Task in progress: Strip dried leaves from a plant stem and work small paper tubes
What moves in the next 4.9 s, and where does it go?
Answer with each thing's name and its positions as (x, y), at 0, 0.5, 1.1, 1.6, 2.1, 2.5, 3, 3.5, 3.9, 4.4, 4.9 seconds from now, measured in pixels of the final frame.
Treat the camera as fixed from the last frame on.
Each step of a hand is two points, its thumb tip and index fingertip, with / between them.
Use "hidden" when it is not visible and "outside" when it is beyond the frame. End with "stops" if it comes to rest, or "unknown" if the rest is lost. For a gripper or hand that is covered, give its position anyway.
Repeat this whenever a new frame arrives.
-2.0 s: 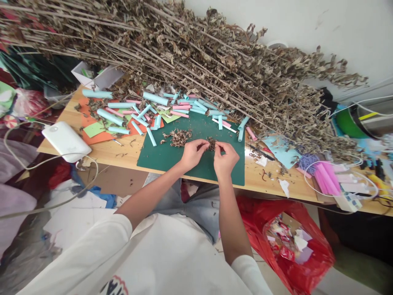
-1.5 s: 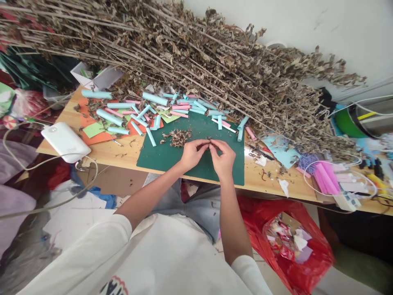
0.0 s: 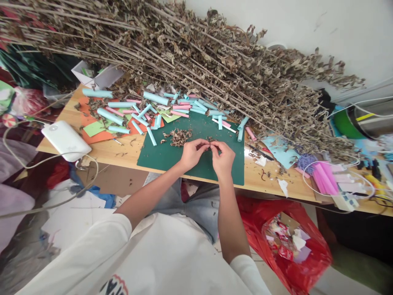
left hand: (208, 146)/(210, 145) (209, 147)/(211, 146) (207, 145)/(210, 143) (208, 145)/(210, 147) (208, 146)/(211, 145) (187, 147)/(189, 133) (184, 147)/(185, 132) (184, 140)/(187, 128) (210, 142)/(211, 137) (208, 139)/(209, 136) (206, 142)/(205, 139)
right hand: (213, 145)/(209, 144) (214, 146)/(210, 146) (220, 147)/(217, 145) (212, 148)/(209, 148) (221, 146)/(217, 143) (220, 147)/(217, 135) (194, 134)/(185, 130) (209, 137)/(204, 136) (212, 143)/(211, 137) (210, 140)/(208, 137) (206, 142)/(205, 140)

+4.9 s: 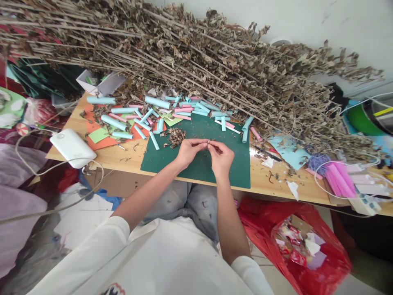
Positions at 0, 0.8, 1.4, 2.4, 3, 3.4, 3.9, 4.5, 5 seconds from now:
left hand: (209, 145)/(209, 141) (207, 148)/(206, 144) (209, 148)/(208, 148) (208, 146)/(206, 149) (202, 150)/(205, 153) (205, 146)/(205, 148) (204, 149)/(205, 151) (204, 149)/(204, 144) (198, 146)/(202, 144)
right hand: (210, 144)/(208, 143) (207, 147)/(206, 145) (209, 150)/(207, 147) (211, 148)/(209, 145) (207, 152)/(203, 150) (209, 147)/(207, 146) (209, 150)/(205, 148) (217, 148)/(213, 145) (218, 146)/(215, 141)

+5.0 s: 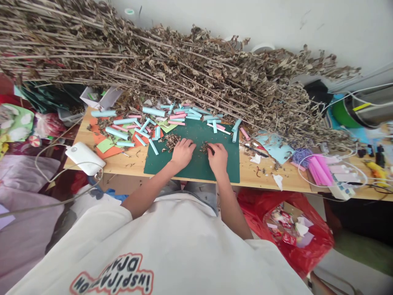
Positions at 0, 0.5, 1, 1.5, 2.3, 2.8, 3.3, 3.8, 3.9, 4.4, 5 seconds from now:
small clump of dried leaves: (206, 147) (205, 147) (203, 147) (202, 147) (199, 148) (199, 148) (206, 142) (199, 148) (199, 149) (176, 139) (181, 146)
left hand: (193, 149)/(196, 147) (204, 152)/(205, 142) (197, 148)/(202, 143) (191, 151)/(197, 146) (199, 155)/(198, 139) (187, 142)/(190, 137) (187, 140)/(193, 141) (201, 136)/(206, 142) (200, 137)/(206, 141) (173, 128)/(179, 125) (180, 135)/(186, 132)
right hand: (210, 149)/(208, 144) (212, 145)/(212, 143) (211, 147)/(207, 145) (212, 149)/(208, 141) (216, 146)/(209, 141) (196, 149)/(201, 138) (202, 138)/(203, 141) (207, 140)/(199, 142) (213, 139)/(203, 140) (206, 149)/(204, 147) (200, 140)/(196, 140)

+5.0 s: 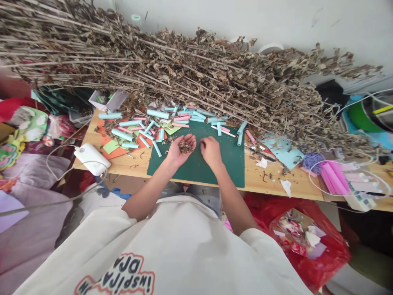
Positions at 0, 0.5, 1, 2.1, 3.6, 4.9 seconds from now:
small clump of dried leaves: (185, 147) (200, 148) (199, 151) (191, 145) (184, 139) hidden
left hand: (184, 136)/(189, 134) (202, 138)/(208, 136) (198, 136)/(208, 133) (194, 136)/(194, 140) (183, 130)/(186, 131) (197, 126)/(208, 123)
right hand: (204, 142)/(199, 142) (204, 135)/(203, 131) (194, 141)/(193, 126) (214, 154)/(213, 148) (204, 149)/(200, 148) (194, 130)/(192, 115)

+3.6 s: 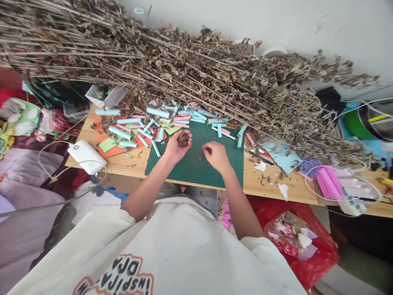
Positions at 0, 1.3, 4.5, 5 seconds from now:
left hand: (182, 131)/(186, 132) (196, 127)/(208, 125) (191, 131)/(207, 128) (188, 131)/(202, 125)
right hand: (203, 150)/(199, 150) (194, 131)/(192, 116) (192, 137)/(201, 118) (196, 143)/(202, 122)

